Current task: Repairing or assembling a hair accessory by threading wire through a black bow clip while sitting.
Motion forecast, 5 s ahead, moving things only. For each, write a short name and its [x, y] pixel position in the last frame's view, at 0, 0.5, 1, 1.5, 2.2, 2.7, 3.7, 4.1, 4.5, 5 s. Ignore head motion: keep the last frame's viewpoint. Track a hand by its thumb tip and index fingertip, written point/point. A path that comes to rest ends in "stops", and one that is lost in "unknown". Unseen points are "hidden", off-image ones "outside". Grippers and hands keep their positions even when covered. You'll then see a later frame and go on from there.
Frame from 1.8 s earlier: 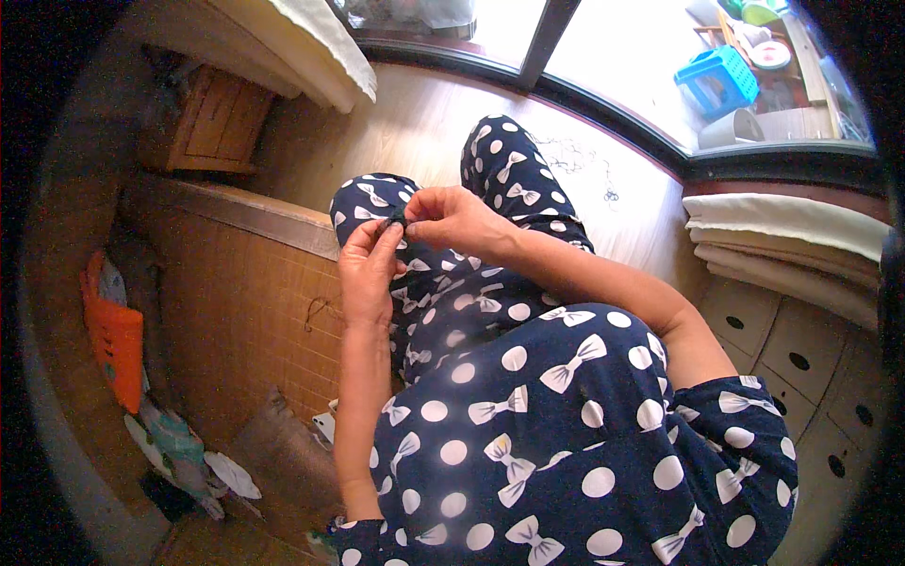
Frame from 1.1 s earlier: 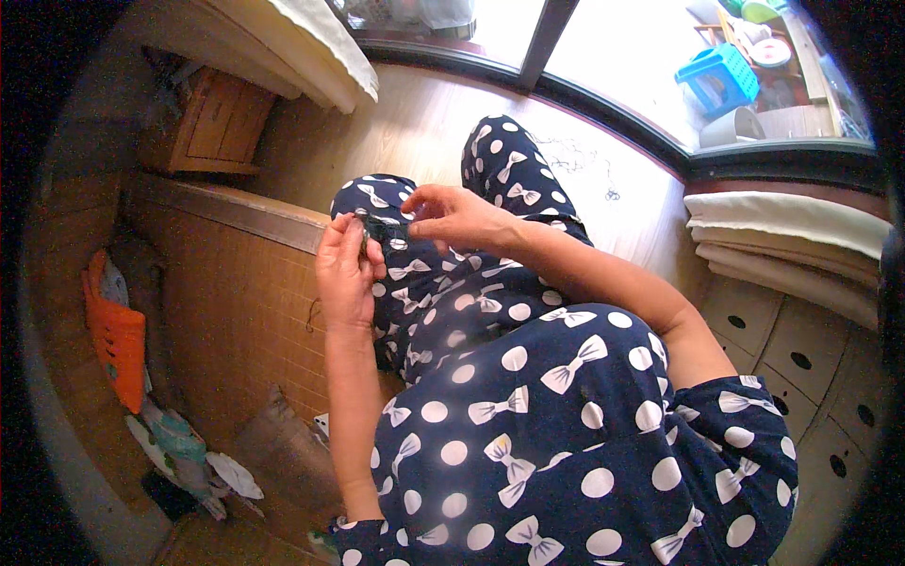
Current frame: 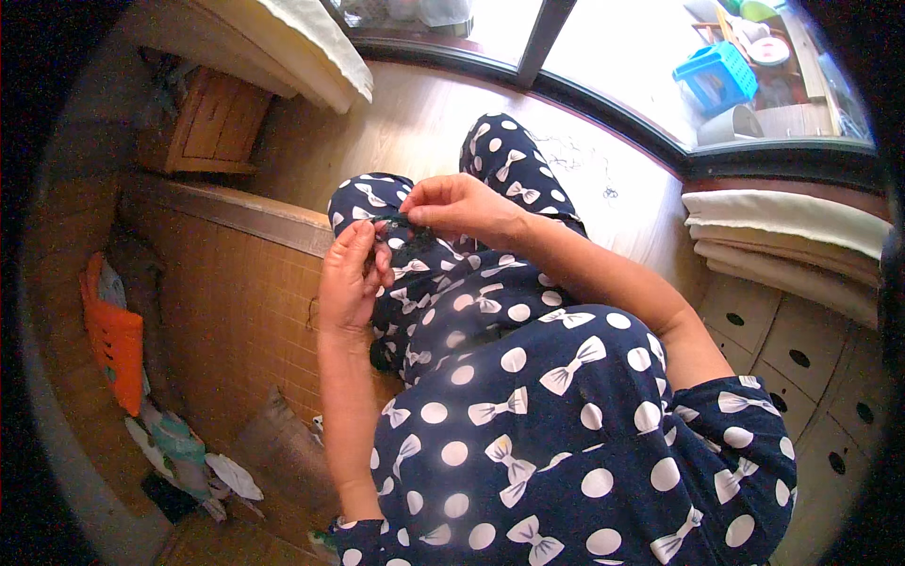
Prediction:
tangled dark green thread bundle: [397, 229] [414, 226] [391, 240] [402, 228] [422, 208] [404, 213] [388, 216] [376, 223] [393, 232] [421, 234]
left hand: [369, 226]/[389, 230] [393, 245]/[398, 238] [355, 227]/[367, 225] [386, 231]/[379, 212] [378, 233]/[394, 238] [407, 222]/[403, 208] [340, 222]/[350, 216] [344, 223]/[353, 217] [367, 234]/[381, 226] [415, 244]/[419, 236]
right hand: [412, 211]/[406, 217] [416, 199]/[414, 210] [408, 227]/[405, 230] [410, 227]/[409, 220] [433, 182]/[430, 199] [413, 211]/[415, 215] [443, 191]/[440, 188] [420, 220]/[422, 213] [430, 202]/[431, 197] [430, 215]/[405, 186]

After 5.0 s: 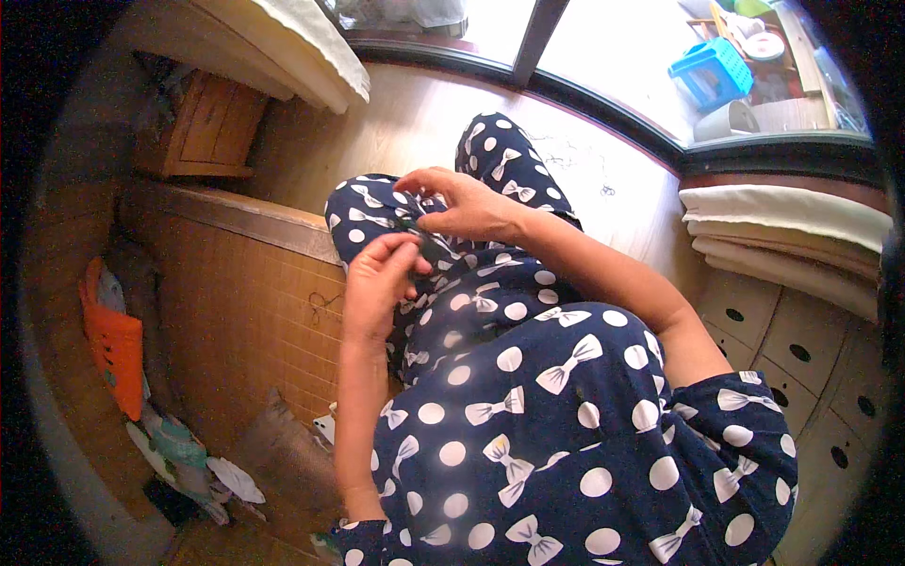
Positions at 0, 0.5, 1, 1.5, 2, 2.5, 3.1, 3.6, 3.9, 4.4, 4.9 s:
tangled dark green thread bundle: [416, 235] [397, 243] [387, 243] [375, 245] [380, 246] [387, 249] [387, 239] [397, 239] [411, 245] [405, 232] [394, 234]
left hand: [410, 245]/[414, 237] [360, 240]/[358, 234] [372, 253]/[364, 245] [347, 257]/[341, 233] [358, 275]/[341, 249] [334, 273]/[337, 267] [351, 282]/[354, 283] [374, 246]/[362, 240] [409, 237]/[398, 246] [387, 240]/[384, 237] [367, 243]/[370, 236]
right hand: [425, 215]/[400, 187] [417, 256]/[440, 262] [407, 214]/[413, 229] [413, 252]/[410, 248] [424, 261]/[423, 251] [423, 269]/[421, 266] [399, 223]/[388, 213] [422, 236]/[424, 223] [406, 232]/[407, 232] [410, 218]/[409, 221] [423, 214]/[418, 213]

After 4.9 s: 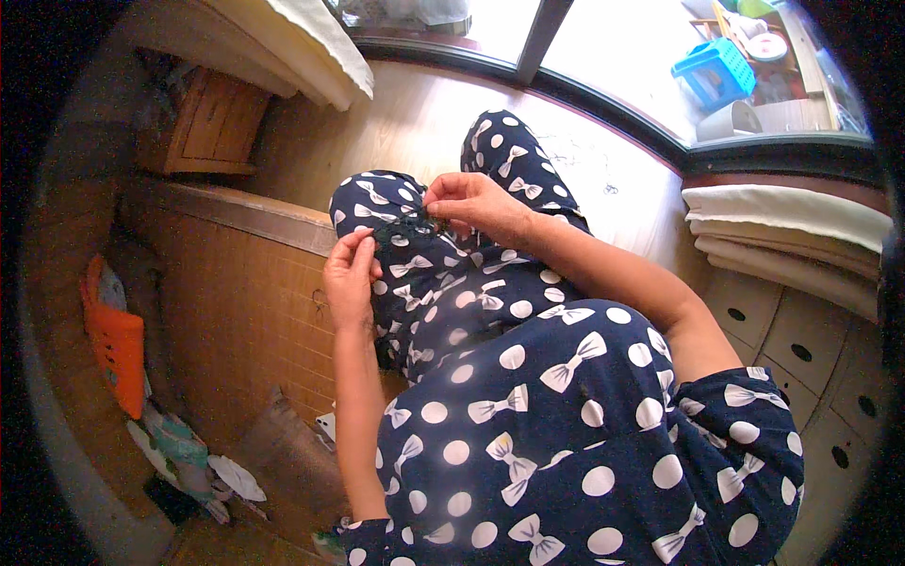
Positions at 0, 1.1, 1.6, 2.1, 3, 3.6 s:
tangled dark green thread bundle: [402, 231] [376, 227] [357, 216] [348, 215] [380, 202] [452, 164]
left hand: [374, 240]/[377, 233] [370, 238]/[346, 212] [353, 216]/[361, 222] [349, 221]/[355, 233] [310, 235]/[313, 226] [362, 249]/[348, 228]
right hand: [431, 211]/[426, 209] [366, 203]/[364, 197] [376, 186]/[367, 169] [374, 222]/[373, 208] [435, 174]/[428, 182] [489, 142]/[489, 149]

